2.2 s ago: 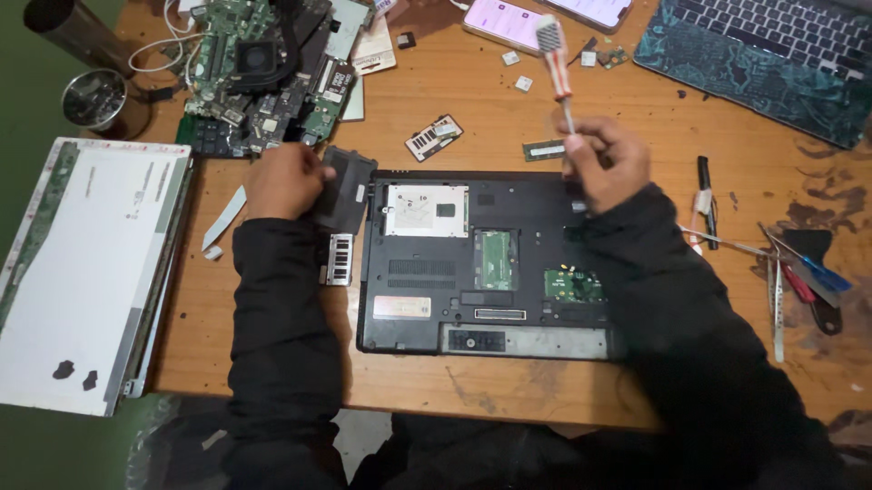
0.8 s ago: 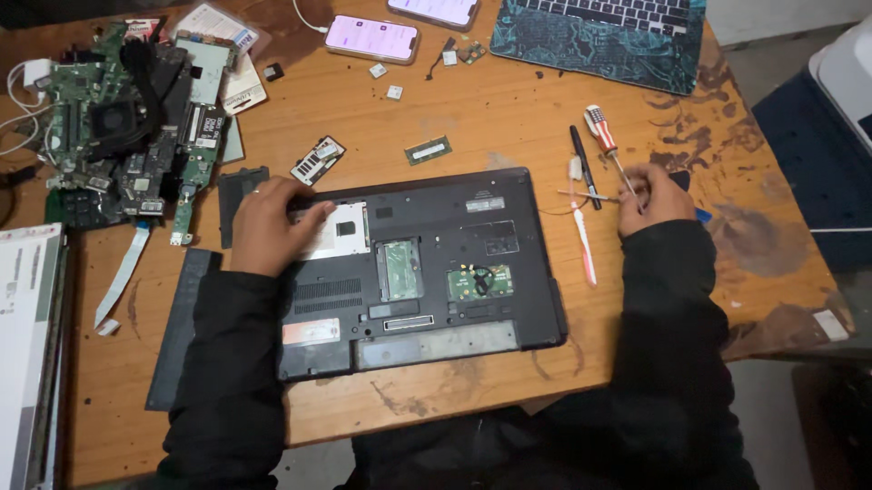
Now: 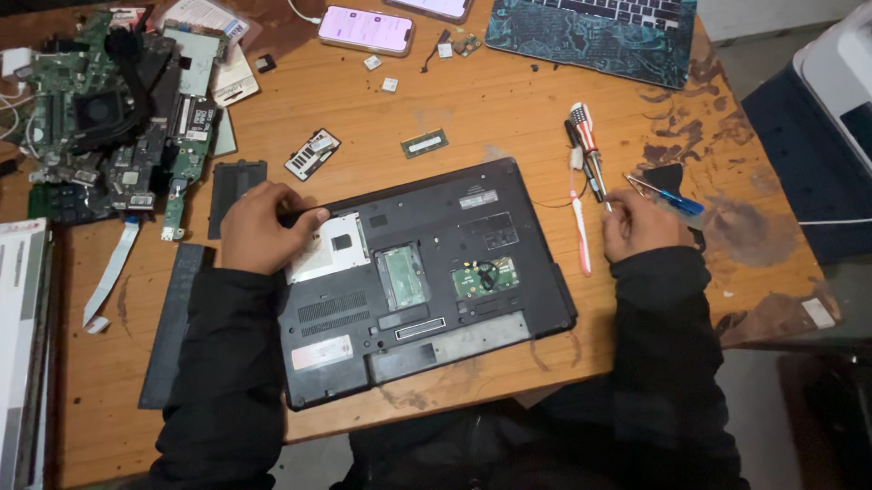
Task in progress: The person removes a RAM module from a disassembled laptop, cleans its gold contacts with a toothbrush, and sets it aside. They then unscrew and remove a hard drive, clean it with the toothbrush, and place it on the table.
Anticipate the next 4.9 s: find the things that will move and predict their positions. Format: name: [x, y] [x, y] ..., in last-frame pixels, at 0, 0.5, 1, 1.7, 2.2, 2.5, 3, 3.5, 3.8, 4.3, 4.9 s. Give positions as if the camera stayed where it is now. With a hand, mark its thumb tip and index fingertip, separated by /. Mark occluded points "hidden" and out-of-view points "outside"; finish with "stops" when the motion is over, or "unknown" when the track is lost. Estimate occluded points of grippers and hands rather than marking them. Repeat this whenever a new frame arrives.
screwdriver with flag-pattern handle: [594, 161] [574, 155] stops
black upside-down laptop: [420, 282] [420, 282] [413, 274] [408, 268] stops
hard drive in metal caddy: [328, 246] [328, 246] [328, 246] [328, 246] [341, 230] [340, 226] [336, 233] stops
left hand: [323, 215]/[298, 211] [329, 215]/[304, 208] [326, 202]/[311, 200] [333, 217]/[319, 229] [333, 216]/[318, 230] [358, 223]/[321, 232] [339, 227]/[330, 231] [338, 230]/[329, 234] [335, 228]/[324, 238] [337, 229]/[327, 237] [336, 223]/[330, 220]
right hand: [614, 215]/[614, 197] [661, 131]/[678, 112] [420, 204]/[435, 193] [409, 217]/[412, 209] [408, 216]/[412, 210] [409, 218]/[412, 210] [411, 217]/[415, 198] stops

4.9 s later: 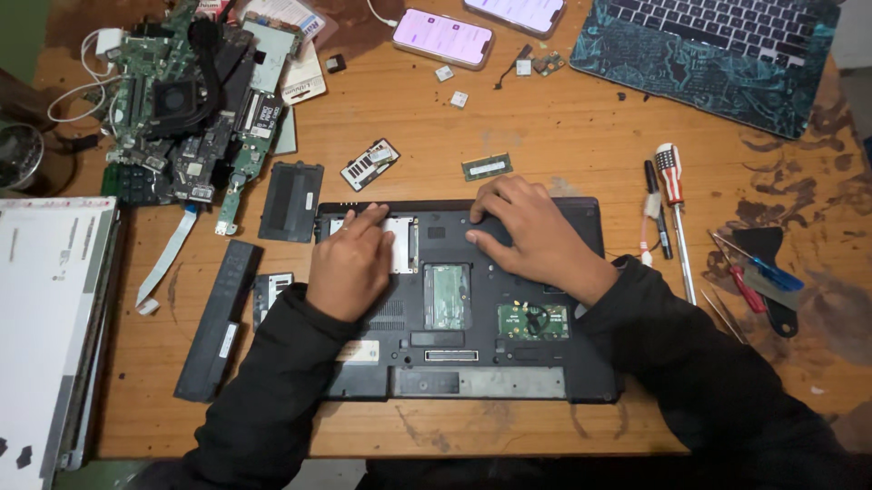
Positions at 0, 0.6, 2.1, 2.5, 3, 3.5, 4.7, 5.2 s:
hard drive in metal caddy: [387, 245] [347, 244] [418, 259] [426, 269] [384, 279] [378, 264] [405, 270] [406, 280]
pink and white toothbrush: [646, 238] [646, 238] [646, 238] [646, 238] [655, 260] [661, 277] [461, 306] [477, 293]
left hand: [389, 235]/[383, 231] [318, 237]/[317, 255] [392, 246]/[424, 230] [405, 252]/[457, 255] [367, 256]/[424, 237] [359, 250]/[395, 227] [400, 269]/[413, 224] [400, 277]/[410, 228]
right hand: [472, 240]/[481, 220] [471, 239]/[480, 219] [474, 259]/[461, 245] [474, 257]/[462, 245] [577, 217]/[585, 207] [640, 252]/[663, 260] [468, 308]/[469, 299] [475, 299]/[475, 290]

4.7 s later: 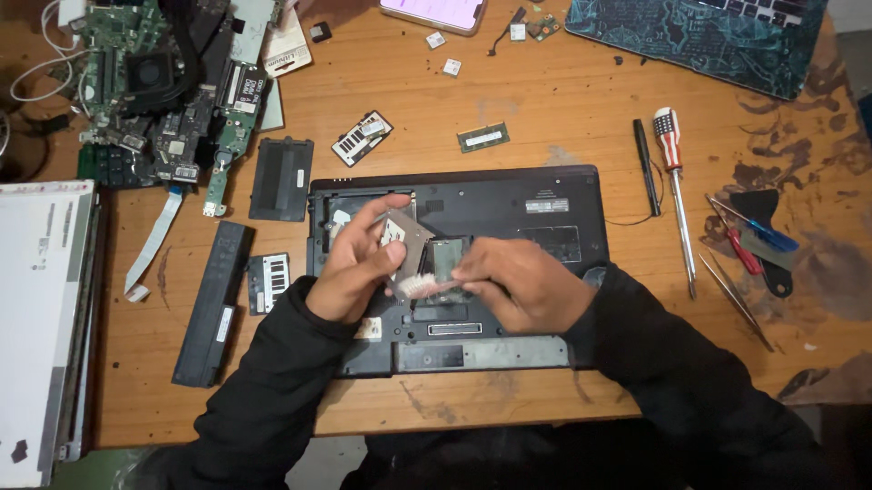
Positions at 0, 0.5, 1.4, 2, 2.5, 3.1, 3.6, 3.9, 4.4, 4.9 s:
hard drive in metal caddy: [403, 249] [404, 259] [401, 258] [403, 259] [404, 259] [407, 268] stops
pink and white toothbrush: [466, 282] [481, 267] [477, 282] [473, 281] [475, 286] [480, 288] [484, 288] [490, 279] stops
left hand: [399, 248]/[409, 200] [399, 255]/[406, 205] [395, 259]/[406, 204] [395, 261]/[406, 207] [396, 262]/[409, 210] [402, 269]/[414, 215] stops
right hand: [470, 284]/[472, 275] [477, 275]/[477, 265] [478, 286]/[470, 275] [477, 288]/[473, 283] [481, 289]/[474, 284] [485, 286]/[479, 280] [489, 285]/[485, 284] [490, 290]/[499, 301] [489, 283]/[491, 287] [487, 281]/[485, 277]

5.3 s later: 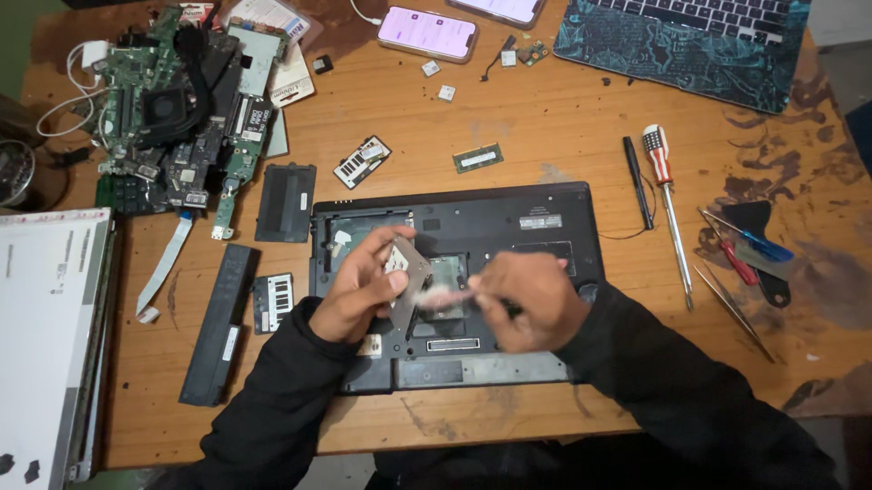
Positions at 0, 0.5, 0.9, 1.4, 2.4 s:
right hand: [486, 302]/[481, 299] [485, 296]/[488, 300] [480, 306]/[479, 303] [474, 310]/[477, 312] [468, 310]/[465, 303]

